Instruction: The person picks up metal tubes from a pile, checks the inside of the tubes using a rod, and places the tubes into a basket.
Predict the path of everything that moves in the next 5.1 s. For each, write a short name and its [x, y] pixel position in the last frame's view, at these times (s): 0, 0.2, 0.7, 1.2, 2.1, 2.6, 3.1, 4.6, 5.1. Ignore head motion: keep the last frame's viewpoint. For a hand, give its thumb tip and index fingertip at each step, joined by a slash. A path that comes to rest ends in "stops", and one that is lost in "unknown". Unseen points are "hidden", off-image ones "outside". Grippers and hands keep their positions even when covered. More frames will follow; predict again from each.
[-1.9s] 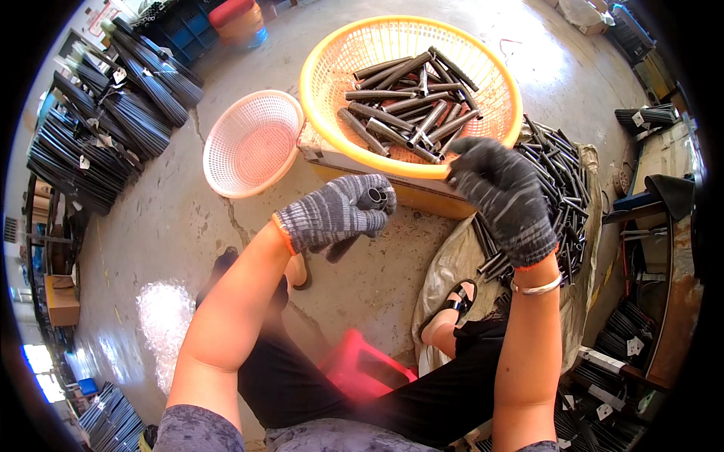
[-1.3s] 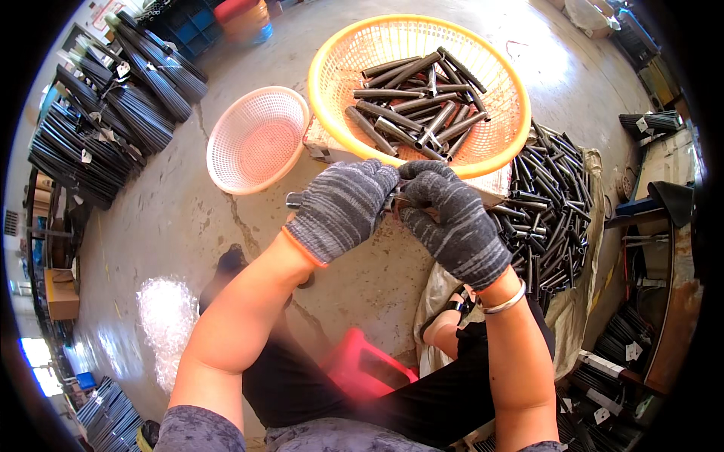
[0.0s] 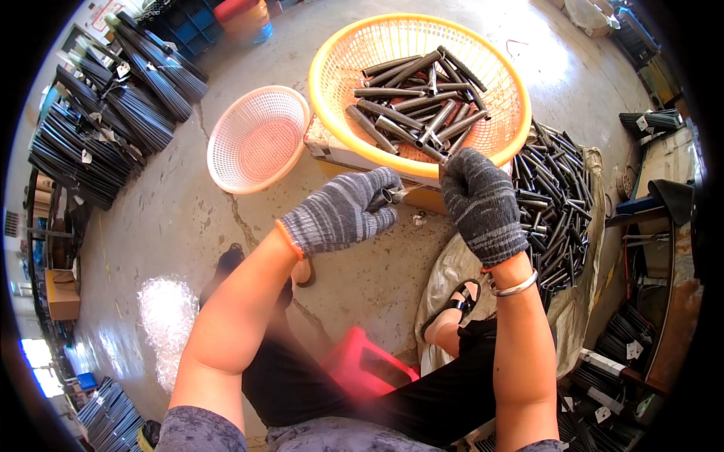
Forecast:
bunch of dark metal tubes: [379, 200] [375, 195] [373, 196] [349, 213] [374, 198] [381, 206] [393, 244] [437, 145] [437, 145]
small flat metal blade tool: [442, 162] [444, 175] [399, 199] hidden hidden hidden hidden [474, 179] [474, 169]
left hand: [392, 215]/[394, 195] [389, 213]/[390, 196] [383, 209]/[387, 190] [391, 191]/[396, 169] [401, 221]/[409, 203] [399, 225]/[408, 208] [412, 245]/[421, 237] [464, 201]/[468, 175] [432, 203]/[436, 186]
right hand: [449, 175]/[452, 170] [449, 180]/[451, 171] [402, 207]/[403, 198] [419, 192]/[423, 187] [422, 206]/[428, 199] [422, 193]/[428, 190] [467, 147]/[468, 153] [489, 180]/[481, 176] [484, 173]/[475, 164]

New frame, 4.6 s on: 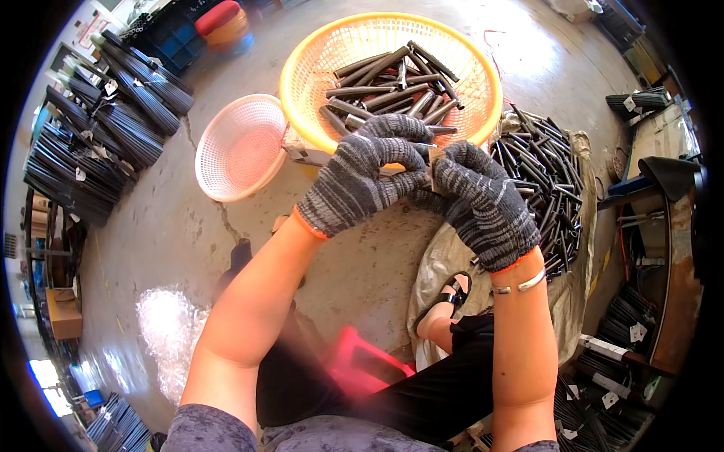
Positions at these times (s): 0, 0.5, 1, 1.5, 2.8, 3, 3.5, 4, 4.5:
small flat metal blade tool: [433, 165] [435, 156] [414, 169] [423, 165] [450, 153] [453, 146] [509, 130] hidden hidden
left hand: [427, 188]/[429, 162] [395, 193]/[397, 176] [391, 213]/[400, 184] [363, 215]/[373, 200] [351, 196]/[362, 170] [353, 195]/[364, 168] [350, 201]/[363, 174] [343, 199]/[355, 174] [337, 214]/[352, 187]
right hand: [448, 165]/[440, 161] [444, 158]/[435, 151] [425, 174]/[419, 172] [435, 167]/[424, 153] [462, 146]/[453, 142] [462, 144]/[453, 141] [507, 142]/[501, 130] [525, 203]/[526, 204] [501, 282]/[504, 268]

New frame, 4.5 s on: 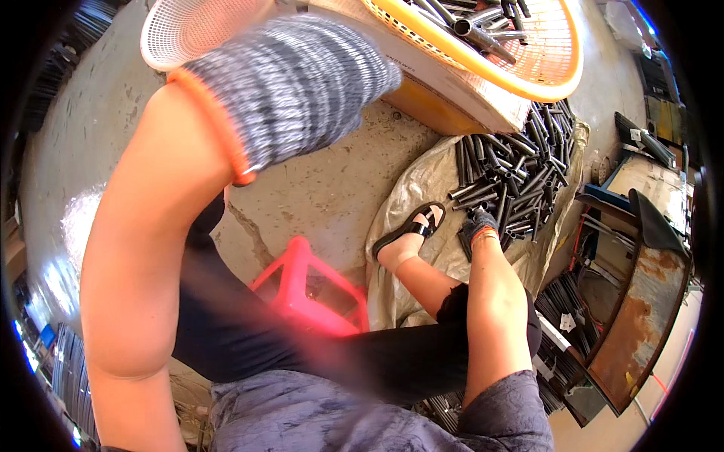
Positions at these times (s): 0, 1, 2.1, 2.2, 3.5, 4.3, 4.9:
bunch of dark metal tubes: hidden hidden [408, 150] [394, 157] [395, 100] [400, 107] [398, 108]
small flat metal blade tool: hidden hidden hidden hidden [507, 107] [484, 93] [487, 95]
left hand: [353, 104]/[388, 72] [371, 110]/[402, 82] [413, 125]/[442, 97] [428, 133]/[456, 107] [416, 143]/[432, 95] [425, 161]/[432, 109] [424, 150]/[433, 109]
right hand: [468, 224]/[475, 211] [449, 189]/[450, 191] [437, 190]/[431, 173] [440, 200]/[430, 180] [509, 128]/[510, 95] [483, 121]/[486, 107] [490, 118]/[492, 104]

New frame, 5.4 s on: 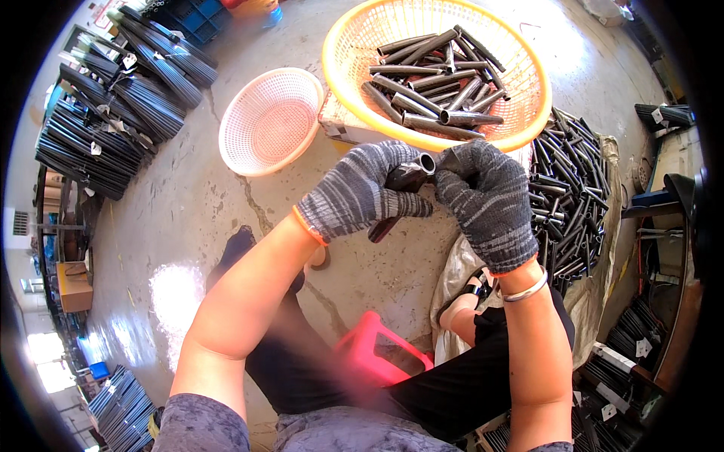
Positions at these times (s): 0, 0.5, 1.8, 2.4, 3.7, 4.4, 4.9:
bunch of dark metal tubes: [402, 192] [393, 205] [373, 200] [391, 193] [408, 204] [391, 187] [420, 106]
small flat metal blade tool: [442, 163] [456, 162] [430, 177] [440, 173] [485, 164] [532, 136] [557, 119]
left hand: [426, 212]/[427, 188] [417, 218]/[433, 206] [427, 200]/[431, 172] [413, 209]/[420, 179] [400, 223]/[417, 212] [378, 189]/[388, 184] [414, 101]/[437, 69]
right hand: [444, 176]/[448, 170] [462, 166]/[463, 160] [445, 186]/[449, 174] [450, 186]/[449, 173] [496, 155]/[501, 154] [491, 158]/[489, 146] [552, 123]/[548, 121]

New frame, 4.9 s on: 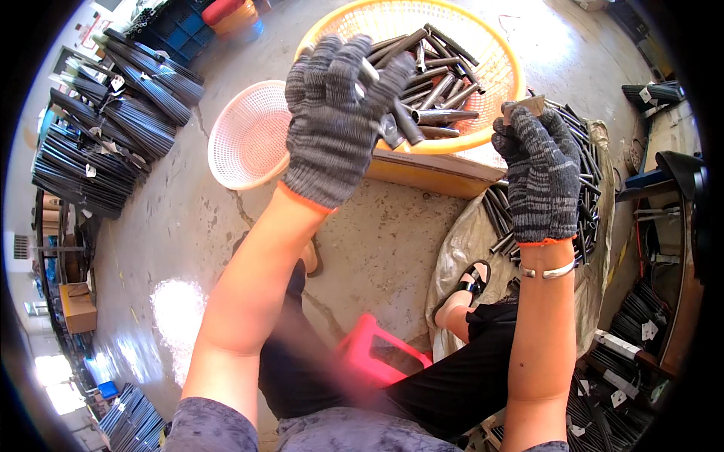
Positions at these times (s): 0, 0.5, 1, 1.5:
small flat metal blade tool: [525, 107] [561, 124] [595, 142] [565, 227]
left hand: [380, 106]/[397, 72] [358, 128]/[362, 78] [372, 144]/[374, 98] [332, 157]/[334, 109]
right hand: [519, 112]/[516, 110] [556, 128]/[552, 121] [599, 148]/[603, 146] [564, 224]/[562, 228]

